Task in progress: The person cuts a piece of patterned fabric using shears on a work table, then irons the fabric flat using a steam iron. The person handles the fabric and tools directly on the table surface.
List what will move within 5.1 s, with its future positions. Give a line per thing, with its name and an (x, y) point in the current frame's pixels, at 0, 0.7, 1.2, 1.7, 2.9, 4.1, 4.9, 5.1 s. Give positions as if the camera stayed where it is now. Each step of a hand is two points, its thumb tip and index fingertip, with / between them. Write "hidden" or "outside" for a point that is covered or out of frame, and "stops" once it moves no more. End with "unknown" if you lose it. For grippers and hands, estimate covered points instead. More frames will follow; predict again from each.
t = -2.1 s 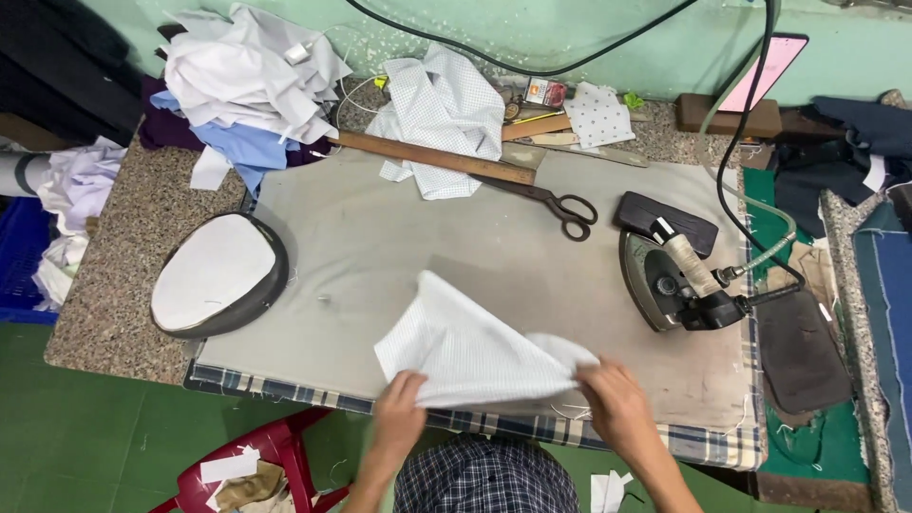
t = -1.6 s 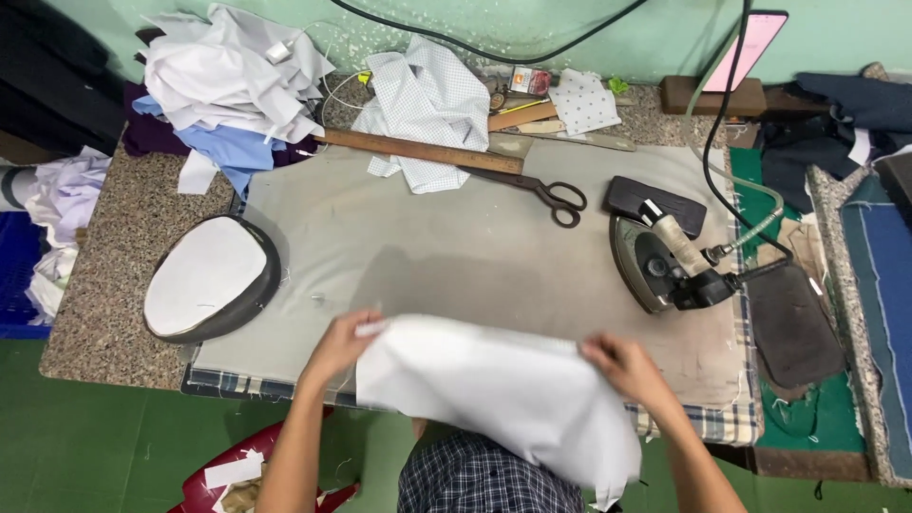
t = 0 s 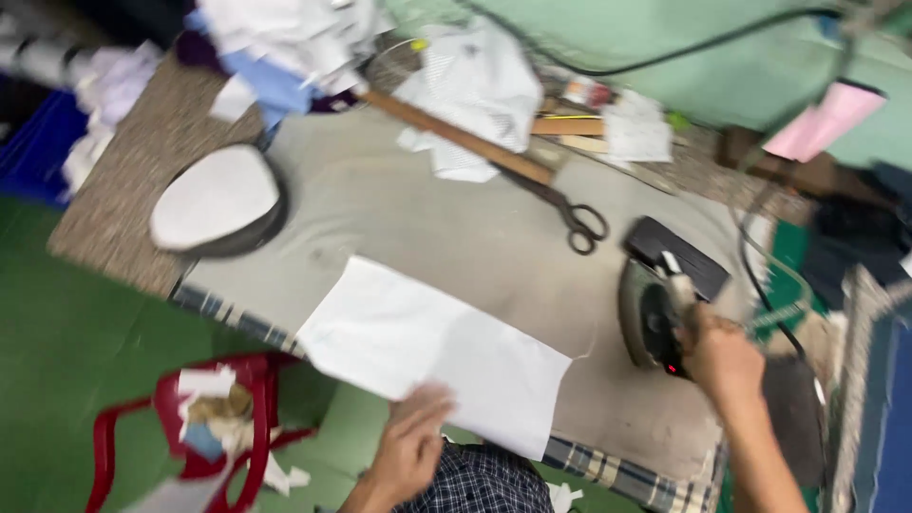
steam iron: (667, 321) (506, 365) (356, 279) (343, 255) (553, 369) (561, 352) (456, 322) (430, 300)
black rectangular block: (677, 258) (677, 258) (677, 258) (677, 258) (677, 258) (594, 226) (397, 396) (447, 415)
left hand: (436, 442)/(453, 400) (318, 321)/(315, 290) (272, 280)/(254, 259) (263, 278)/(248, 261) (453, 318)/(451, 280) (568, 248)/(586, 211) (392, 430)/(390, 384) (435, 448)/(452, 407)
right hand: (677, 335)/(695, 305) (499, 360)/(516, 335) (338, 275)/(371, 265) (319, 243)/(351, 235) (546, 337)/(563, 337) (558, 323)/(571, 344) (430, 306)/(459, 300) (401, 287)/(432, 276)

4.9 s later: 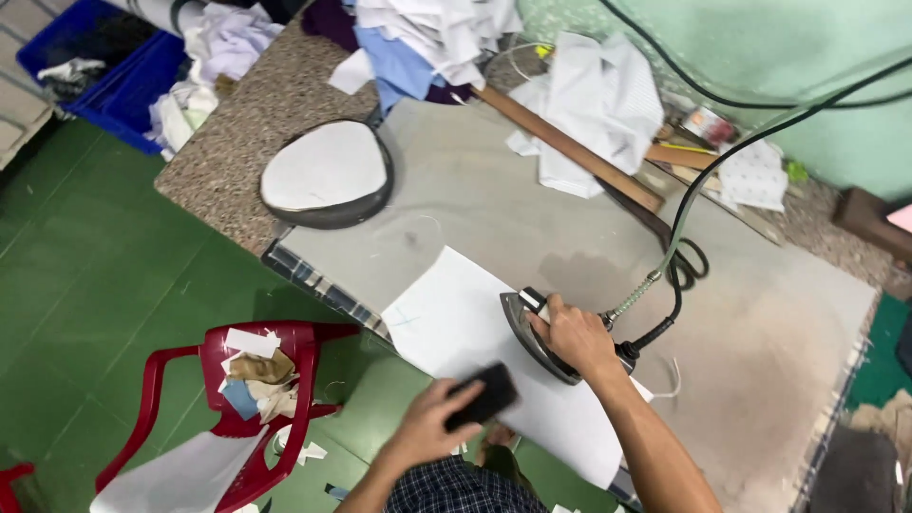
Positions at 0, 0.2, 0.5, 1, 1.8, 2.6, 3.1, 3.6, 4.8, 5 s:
steam iron: (551, 336) (526, 309) (522, 305) (542, 320) (514, 299) (490, 273) (512, 287) (557, 322) (556, 331) (551, 333)
black rectangular block: (477, 398) (525, 427) (593, 424) (654, 396) (641, 391) stops
left hand: (476, 432)/(479, 385) (519, 459)/(538, 420) (606, 464)/(624, 433) (667, 432)/(684, 399) (473, 332)/(433, 316) (451, 324)/(413, 313) (450, 324)/(414, 313) (450, 324)/(416, 311) (448, 325)/(415, 312) (465, 338)/(430, 324)
right hand: (530, 316)/(558, 315) (503, 291)/(532, 285) (500, 284)/(523, 279) (509, 306)/(533, 292) (489, 281)/(513, 268) (467, 254)/(491, 243) (485, 265)/(508, 256) (529, 303)/(553, 292) (531, 318)/(552, 306) (523, 321)/(545, 307)

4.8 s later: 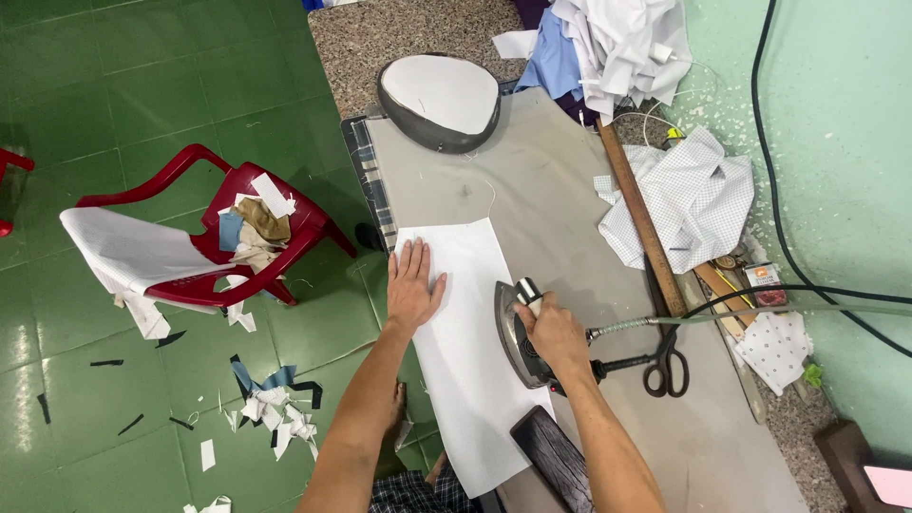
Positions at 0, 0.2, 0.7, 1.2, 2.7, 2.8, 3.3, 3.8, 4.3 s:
steam iron: (530, 335) (525, 334) (509, 286) (496, 250) (478, 203) (477, 204) (511, 298) (592, 480) outside
black rectangular block: (554, 456) (554, 456) (565, 461) (536, 428) (467, 324) (465, 324) (436, 324) (509, 364) (619, 362)
left hand: (446, 275)/(429, 245) (452, 292)/(435, 259) (572, 455)/(581, 443) (559, 427)/(567, 415) (461, 332)/(447, 287) (458, 334)/(445, 288) (440, 344)/(438, 299) (506, 387)/(543, 365) (617, 385)/(658, 365)
right hand: (519, 309)/(541, 315) (511, 307)/(535, 312) (495, 262)/(521, 267) (484, 227)/(510, 230) (466, 174)/(494, 180) (465, 174)/(494, 180) (507, 268)/(528, 282) (587, 448)/(597, 470) outside

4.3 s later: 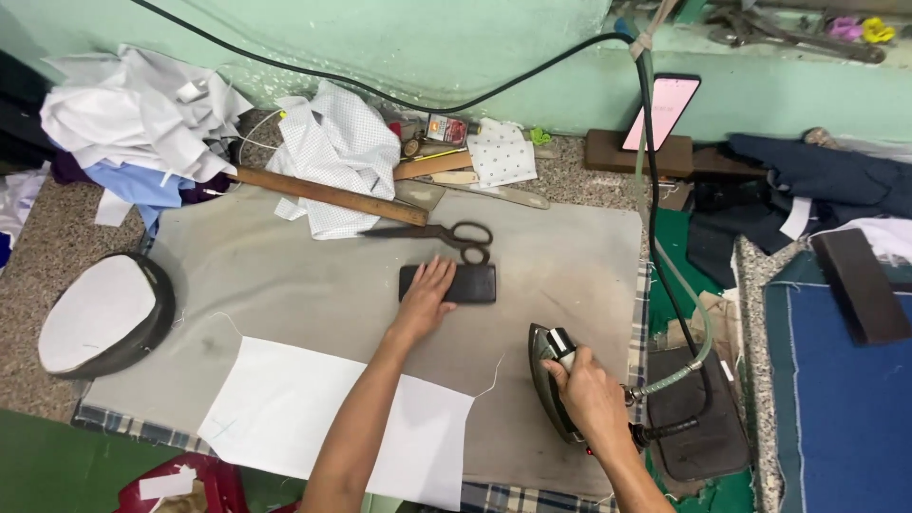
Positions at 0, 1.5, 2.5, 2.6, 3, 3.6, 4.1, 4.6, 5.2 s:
steam iron: (570, 385) (552, 359) (552, 359) (552, 359) (552, 359) (523, 359) (467, 372) (533, 414) (537, 410)
black rectangular block: (447, 284) (457, 237) stops
large dark shears: (435, 234) (430, 210) stops
left hand: (455, 304)/(453, 263) (292, 371)/(284, 373) (273, 411)/(260, 372) (308, 431)/(304, 395) (421, 473)/(404, 426) (426, 471)/(415, 422) (423, 471)/(416, 430) (384, 510)/(382, 492) (430, 466)/(424, 451)
right hand: (545, 363)/(575, 369) (424, 402)/(432, 375) (418, 455)/(419, 437) (419, 458)/(420, 436) (477, 420)/(487, 402) (503, 347)/(532, 326) (450, 354)/(470, 334) (518, 401)/(546, 387) (527, 402)/(552, 386)

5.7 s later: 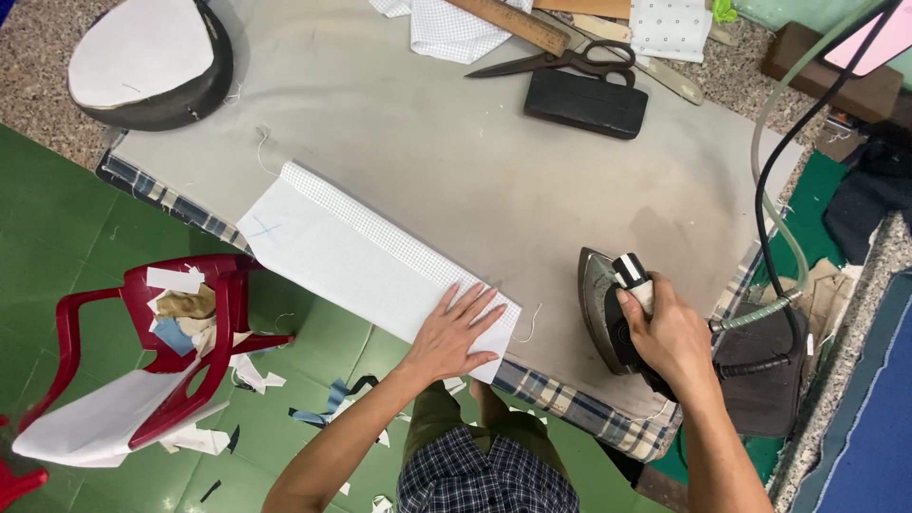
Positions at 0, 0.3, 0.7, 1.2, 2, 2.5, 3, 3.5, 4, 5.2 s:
steam iron: (623, 313) (622, 312) (612, 291) (608, 298) (580, 346) (572, 340) (555, 328) (566, 338) (564, 320) (573, 325)
left hand: (501, 356)/(504, 308) (500, 357)/(504, 308) (479, 352)/(477, 303) (500, 363)/(501, 312) (509, 347)/(511, 294) (502, 339)/(502, 285) (450, 291)/(444, 240) (484, 337)/(487, 281) (477, 327)/(477, 271) (471, 325)/(467, 268)
right hand: (618, 296)/(648, 283) (614, 296)/(650, 288) (604, 270)/(639, 260) (601, 277)/(631, 269) (562, 359)/(590, 332) (551, 349)/(579, 326) (535, 337)/(562, 312) (547, 350)/(573, 324) (550, 324)/(575, 305) (560, 328)/(584, 305)

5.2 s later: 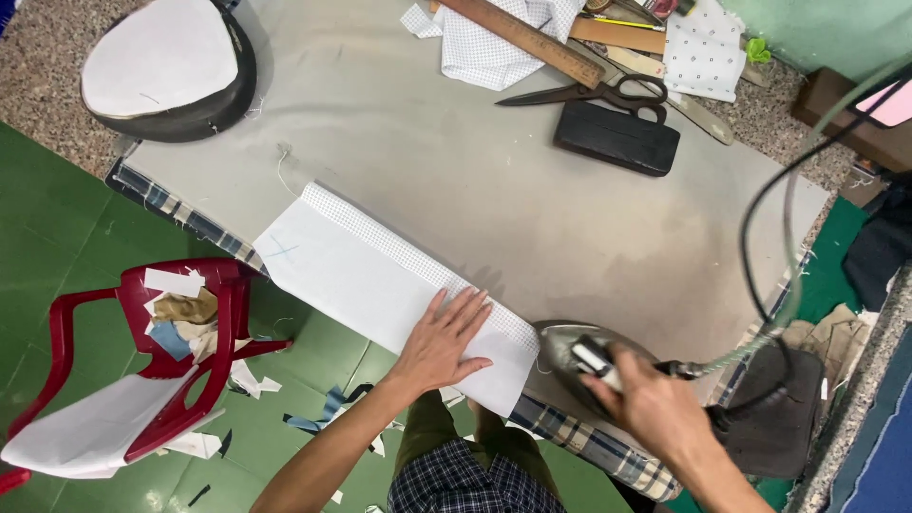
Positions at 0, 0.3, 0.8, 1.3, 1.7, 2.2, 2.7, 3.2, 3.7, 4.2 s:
steam iron: (601, 370) (579, 377) (581, 371) (548, 338) (551, 340) (551, 340) (549, 336) (525, 315) (530, 317) (522, 312)
left hand: (495, 363)/(493, 303) (504, 373)/(509, 316) (503, 367)/(510, 312) (445, 296)/(438, 245) (409, 261)/(391, 215) (433, 291)/(430, 250) (426, 286)/(428, 247) (417, 277)/(418, 236) (389, 257)/(386, 218) (387, 252)/(384, 216)
right hand: (590, 375)/(612, 350) (563, 387)/(582, 351) (561, 382)/(585, 353) (528, 349)/(551, 317) (572, 406)/(578, 358) (626, 401)/(589, 355) (532, 347)/(553, 311) (506, 320)/(540, 311) (581, 375)/(547, 345) (506, 317)/(532, 292)

